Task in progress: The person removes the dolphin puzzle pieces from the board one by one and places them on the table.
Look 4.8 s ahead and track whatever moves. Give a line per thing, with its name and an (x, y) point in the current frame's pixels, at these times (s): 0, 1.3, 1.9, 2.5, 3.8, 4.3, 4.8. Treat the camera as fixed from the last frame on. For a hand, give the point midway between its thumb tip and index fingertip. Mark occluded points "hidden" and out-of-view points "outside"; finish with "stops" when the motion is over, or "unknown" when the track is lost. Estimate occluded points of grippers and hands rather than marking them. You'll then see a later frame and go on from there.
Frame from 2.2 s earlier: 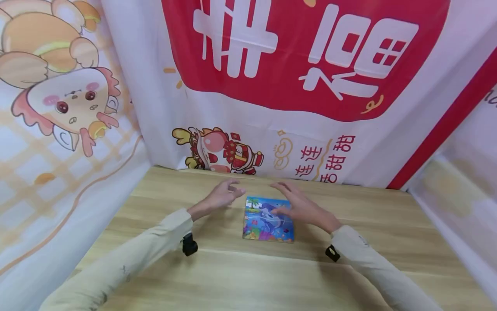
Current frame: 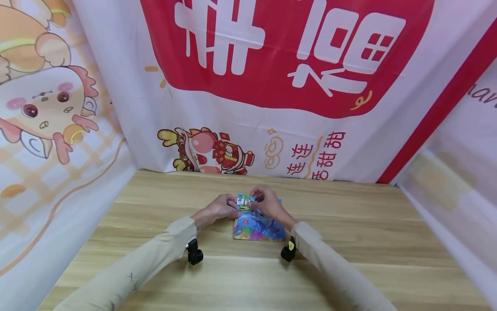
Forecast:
palm tree corner puzzle piece: (244, 202) (284, 199) (293, 203) (293, 205) hidden (295, 204) (295, 204)
right hand: (246, 200) (282, 194) (292, 200) (292, 201) (273, 196) (255, 204) (255, 205)

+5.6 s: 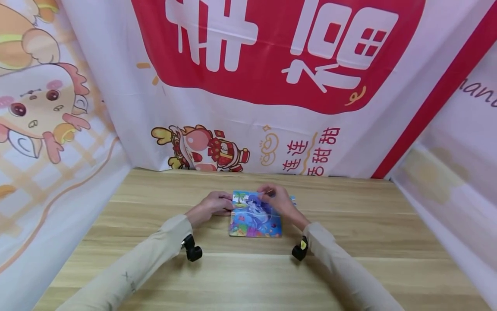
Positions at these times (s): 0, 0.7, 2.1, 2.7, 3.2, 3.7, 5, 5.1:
dolphin back edge puzzle piece: (258, 198) (285, 196) (306, 202) stops
right hand: (256, 194) (286, 189) (305, 197) (298, 191) (267, 198) (259, 201) stops

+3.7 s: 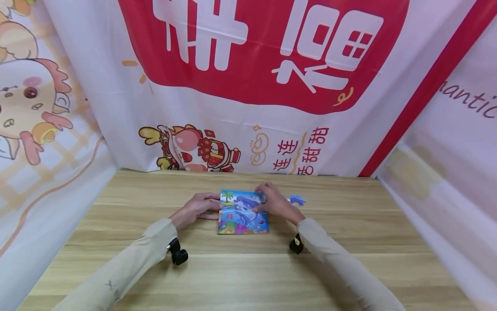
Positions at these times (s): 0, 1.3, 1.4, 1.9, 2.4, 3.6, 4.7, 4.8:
blue sky corner puzzle piece: (257, 198) (256, 198) (256, 197) (261, 195) (278, 195) (312, 198) stops
right hand: (250, 201) (251, 200) (251, 199) (258, 191) (277, 188) (312, 195) stops

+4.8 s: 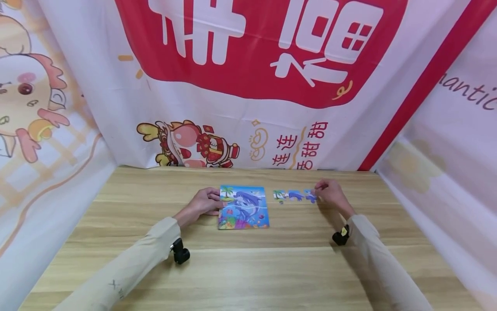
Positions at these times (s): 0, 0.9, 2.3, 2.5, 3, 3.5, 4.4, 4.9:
blue and yellow edge puzzle piece: (228, 206) (228, 206) (227, 207) (227, 206) (229, 203) (229, 206) (278, 207) (284, 209)
right hand: (310, 190) (265, 190) (224, 205) (224, 205) (227, 200) (231, 201) (276, 201) (284, 206)

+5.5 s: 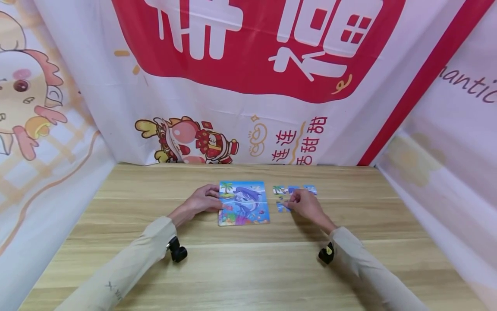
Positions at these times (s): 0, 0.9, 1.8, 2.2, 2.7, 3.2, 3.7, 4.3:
dolphin belly center puzzle piece: (243, 202) (243, 202) (243, 200) (243, 197) (251, 194) (282, 197) (303, 201) (300, 204)
right hand: (284, 203) (255, 204) (238, 202) (241, 197) (249, 191) (281, 190) (302, 196) (298, 200)

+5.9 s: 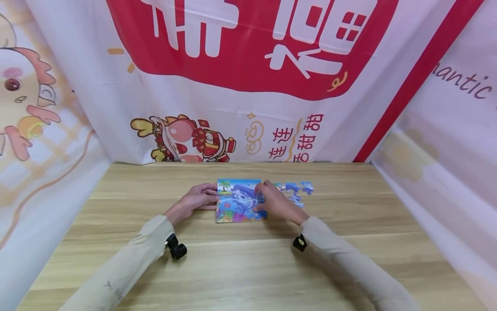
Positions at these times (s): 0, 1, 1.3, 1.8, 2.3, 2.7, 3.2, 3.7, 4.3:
blue sea edge puzzle piece: (255, 200) (257, 198) (257, 197) (257, 197) (260, 196) (286, 197) (314, 202) stops
right hand: (250, 201) (252, 196) (254, 191) (255, 194) (260, 192) (286, 194) (314, 198) (315, 197) (260, 202)

